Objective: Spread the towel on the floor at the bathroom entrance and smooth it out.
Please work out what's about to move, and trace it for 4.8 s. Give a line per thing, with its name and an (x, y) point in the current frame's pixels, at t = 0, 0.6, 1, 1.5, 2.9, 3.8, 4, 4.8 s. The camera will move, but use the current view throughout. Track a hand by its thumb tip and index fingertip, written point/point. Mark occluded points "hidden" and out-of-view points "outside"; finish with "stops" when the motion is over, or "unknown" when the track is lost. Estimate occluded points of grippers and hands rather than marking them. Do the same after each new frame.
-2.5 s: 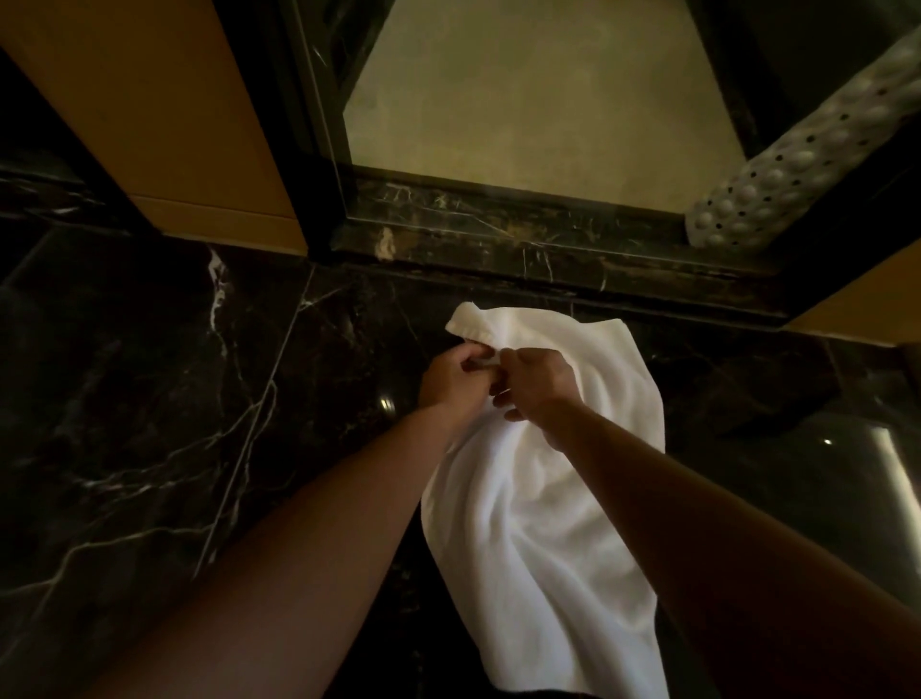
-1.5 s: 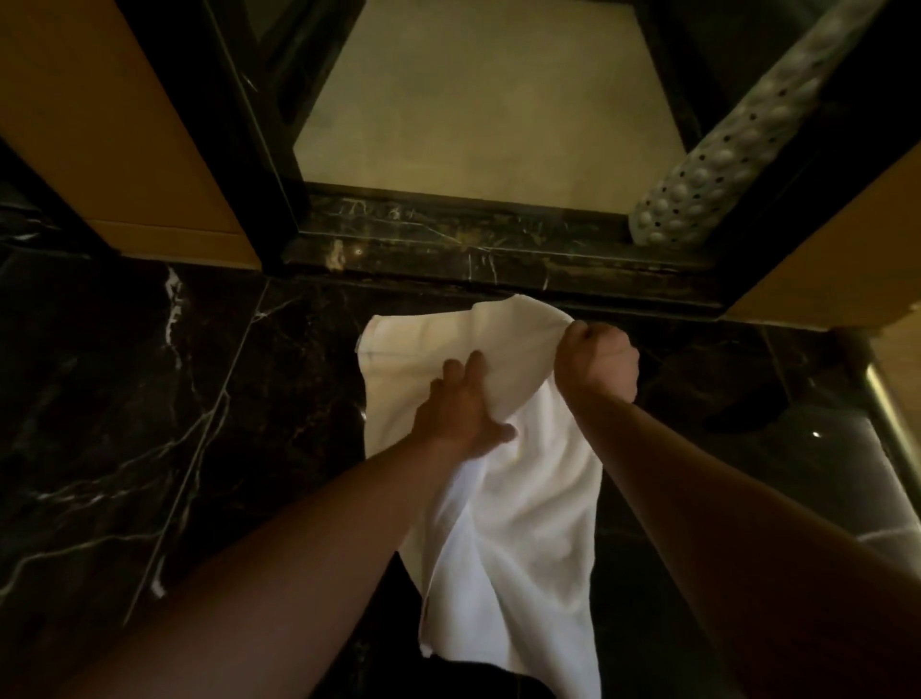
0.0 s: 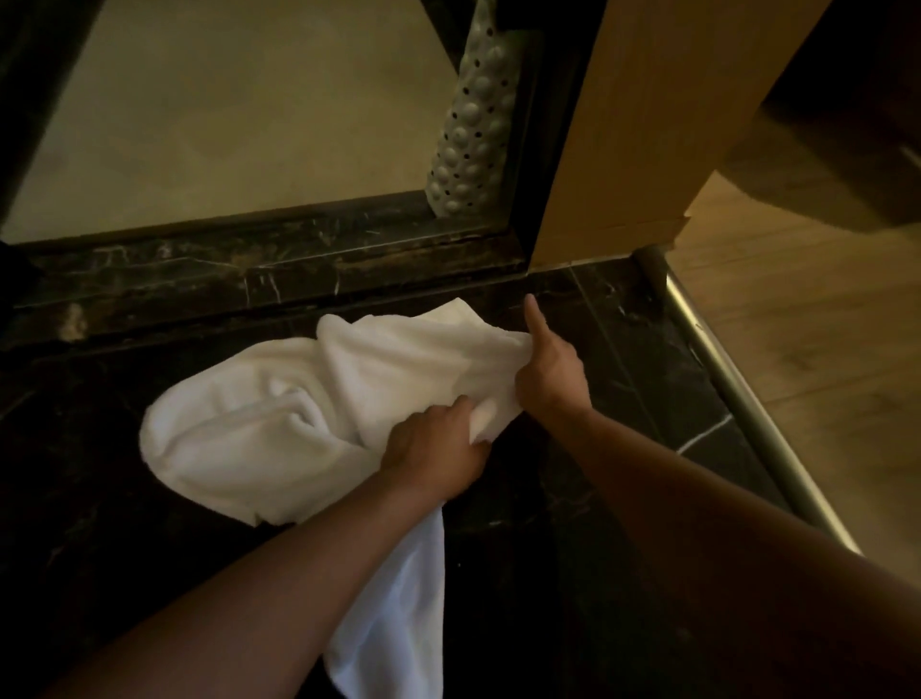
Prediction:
white towel: (360, 440) (376, 462) (374, 472) (385, 453) (407, 482) (383, 526) (359, 525) (283, 527)
left hand: (490, 431)/(470, 409) (532, 449)/(524, 445) (550, 469)/(528, 439) (577, 447)/(572, 440) (489, 501)/(470, 459) (71, 561)/(110, 544) (70, 570)/(79, 546) (4, 527)/outside
right hand: (525, 364)/(534, 293) (532, 400)/(580, 339) (528, 449)/(563, 375) (609, 431)/(618, 371) (484, 470)/(464, 403) (118, 584)/(145, 550) (79, 593)/(86, 537) (56, 518)/(95, 472)

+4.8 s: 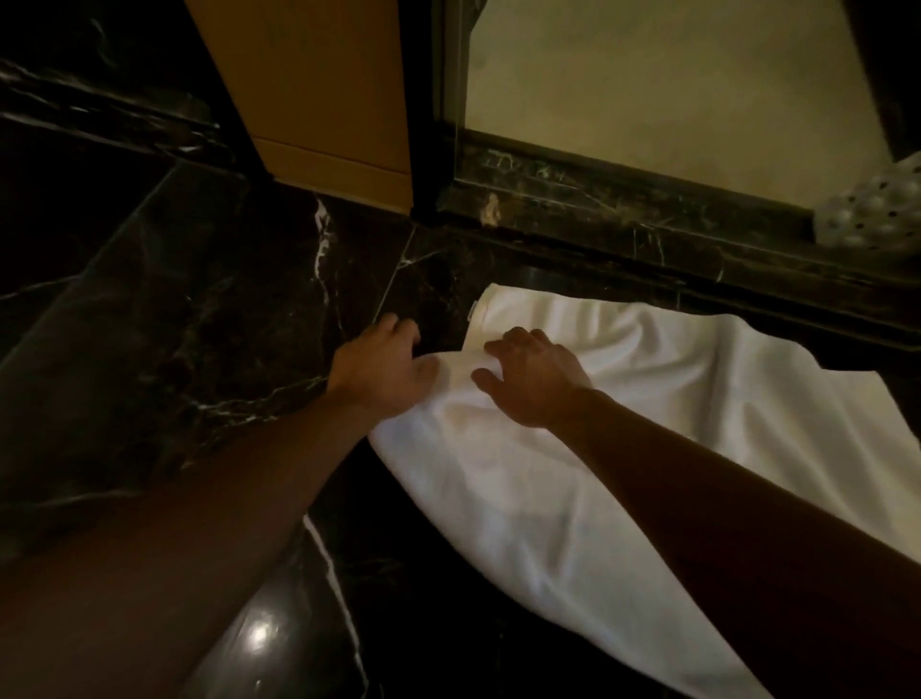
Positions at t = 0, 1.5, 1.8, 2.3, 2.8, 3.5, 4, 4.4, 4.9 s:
white towel: (655, 476) (635, 472) (628, 471) (631, 463) (648, 473) (656, 471) (659, 467) (685, 475) (730, 490)
left hand: (434, 354)/(417, 340) (477, 309)/(466, 301) (631, 334)/(628, 308) (818, 419)/(827, 388) (851, 423)/(838, 402) (846, 437)/(862, 389) (848, 446)/(865, 394) (914, 545)/outside outside
right hand: (474, 367)/(488, 342) (540, 372)/(568, 312) (652, 415)/(688, 354) (840, 444)/(873, 410) (828, 434)/(861, 398) (839, 437)/(887, 398) (834, 449)/(884, 404) (911, 547)/outside outside

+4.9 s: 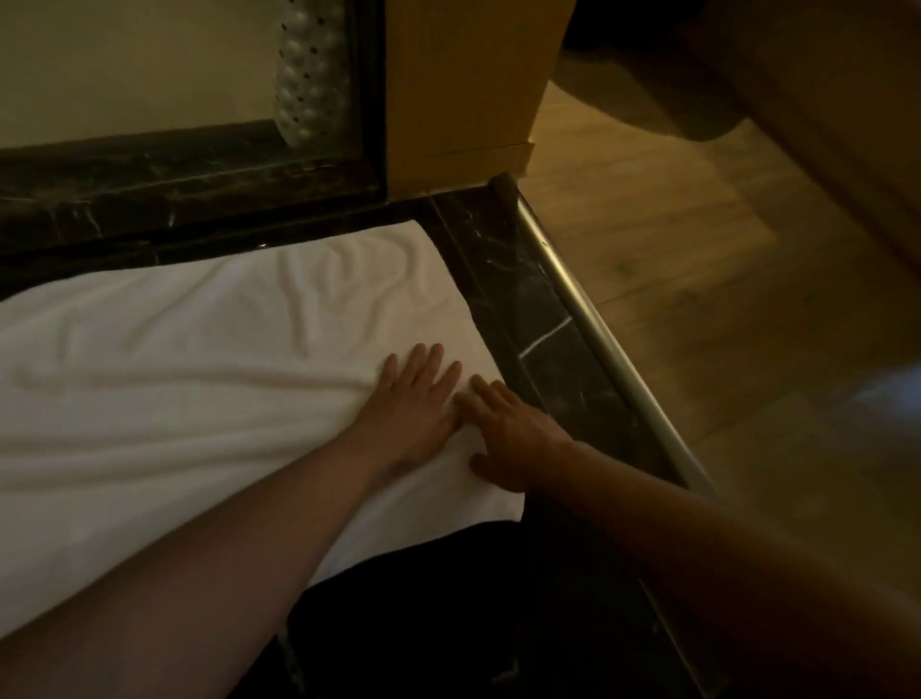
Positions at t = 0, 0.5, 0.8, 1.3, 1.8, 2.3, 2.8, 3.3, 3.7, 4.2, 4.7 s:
white towel: (216, 418) (173, 443) (181, 440) (167, 440) (164, 456) (176, 446) (159, 442) (109, 457) (114, 460) (75, 471) (74, 490)
left hand: (461, 409)/(460, 360) (477, 448)/(472, 421) (501, 531)/(468, 500) (496, 535)/(476, 503) (346, 592)/(326, 546) (193, 604)/(202, 568) (50, 647)/(57, 615) outside outside outside outside
right hand: (467, 456)/(457, 387) (486, 483)/(486, 451) (497, 532)/(496, 495) (495, 520)/(492, 484) (350, 608)/(329, 585) (221, 612)/(227, 565) (13, 662)/(74, 597) outside outside outside outside

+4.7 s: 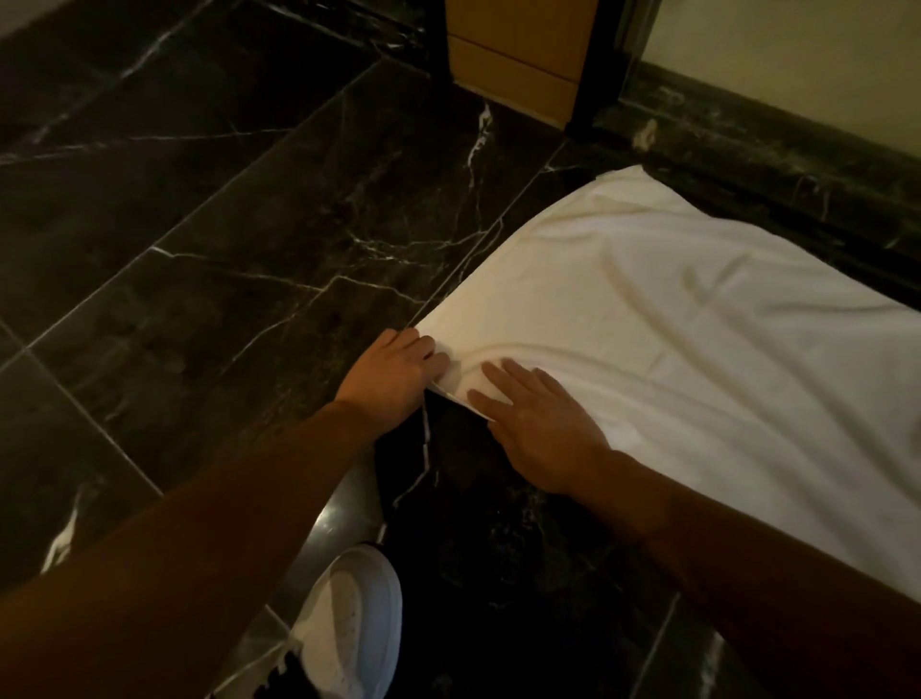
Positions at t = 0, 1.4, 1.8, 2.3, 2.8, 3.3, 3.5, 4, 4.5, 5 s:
white towel: (727, 396) (744, 408) (740, 407) (734, 412) (746, 420) (713, 400) (713, 399) (715, 390) (749, 411) (772, 427)
left hand: (412, 392)/(439, 370) (562, 391)/(568, 336) (599, 383)/(599, 330) (601, 396)/(597, 333) (647, 413)/(665, 356) (735, 414)/(762, 361) (770, 397)/(792, 342) (882, 508)/(912, 454) outside outside
right hand: (490, 418)/(468, 384) (554, 407)/(579, 346) (609, 395)/(646, 339) (630, 377)/(663, 336) (675, 397)/(712, 356) (778, 410)/(825, 371) (784, 405)/(833, 364) (914, 516)/outside outside outside

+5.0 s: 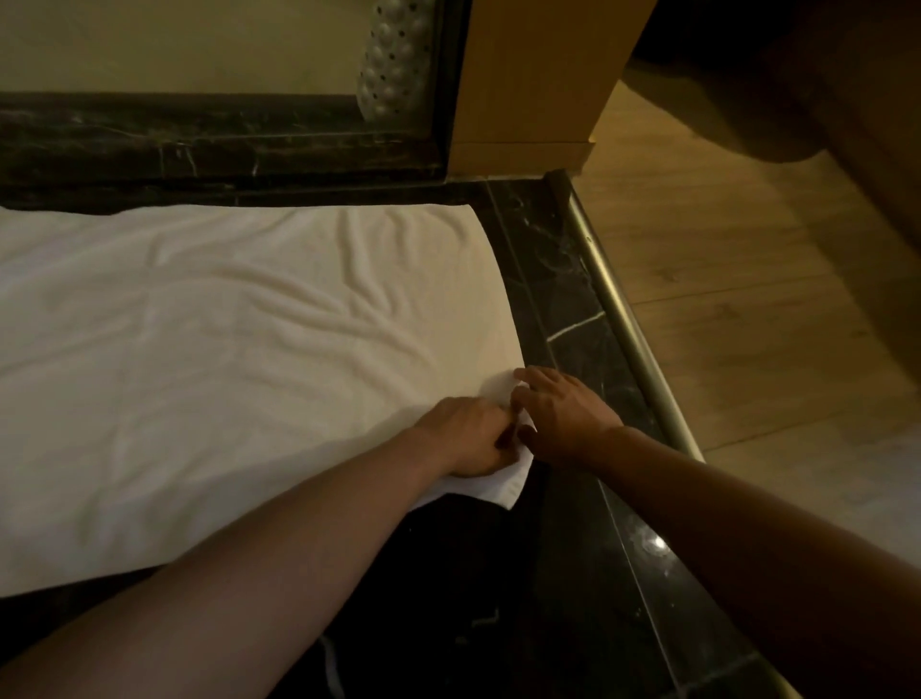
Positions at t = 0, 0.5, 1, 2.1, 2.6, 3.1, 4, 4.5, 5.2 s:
white towel: (209, 368) (207, 367) (200, 366) (207, 374) (216, 374) (240, 375) (248, 373) (243, 365) (245, 363)
left hand: (520, 439)/(508, 434) (527, 459)/(541, 419) (502, 459)/(527, 410) (511, 514)/(492, 413) (418, 346)/(408, 282) (377, 286)/(369, 236) (390, 276)/(378, 213) (390, 275)/(379, 214) (395, 258)/(382, 203)
right hand: (513, 430)/(506, 400) (522, 445)/(508, 389) (510, 494)/(514, 410) (514, 499)/(508, 393) (430, 340)/(446, 284) (387, 249)/(408, 216) (401, 205)/(425, 204) (407, 221)/(431, 206) (397, 217)/(436, 190)

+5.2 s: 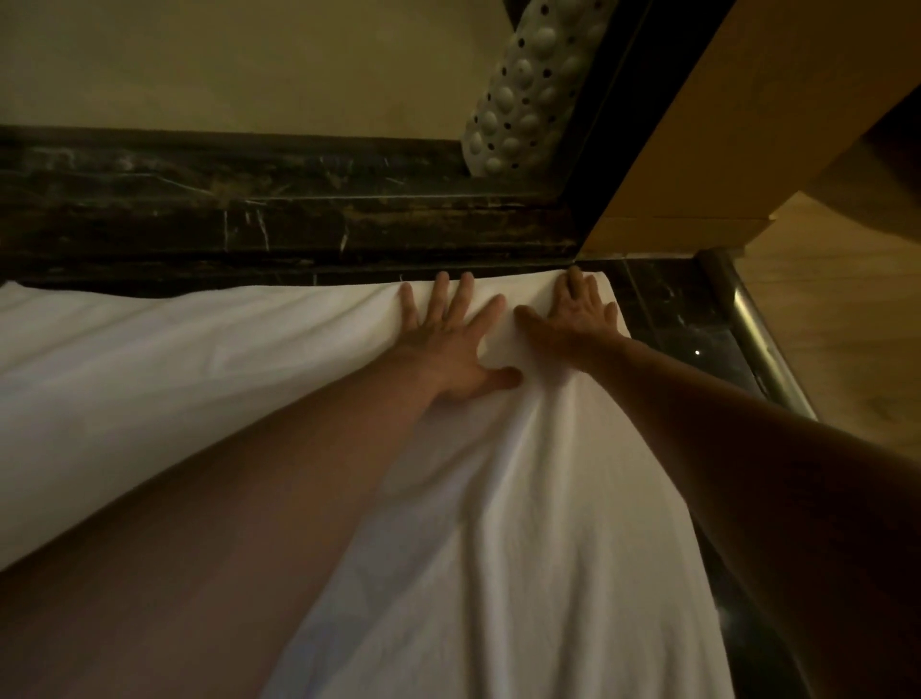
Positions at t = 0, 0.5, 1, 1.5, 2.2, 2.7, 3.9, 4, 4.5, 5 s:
white towel: (309, 504) (311, 513) (291, 528) (273, 522) (271, 501) (254, 502) (254, 502) (256, 505) (270, 500) (259, 514)
left hand: (520, 373)/(501, 292) (346, 372)/(325, 306) (240, 379)/(219, 308) (177, 372)/(140, 289) (111, 385)/(88, 316) (84, 382)/(35, 309) (31, 356)/outside (33, 354)/outside (92, 354)/(61, 296) (52, 370)/(31, 304)
right hand: (516, 308)/(564, 272) (366, 365)/(391, 306) (246, 371)/(276, 304) (136, 370)/(137, 282) (77, 375)/(107, 314) (29, 376)/(81, 304) (171, 366)/(217, 293) (236, 360)/(281, 293) (228, 380)/(270, 306) (278, 359)/(322, 296)

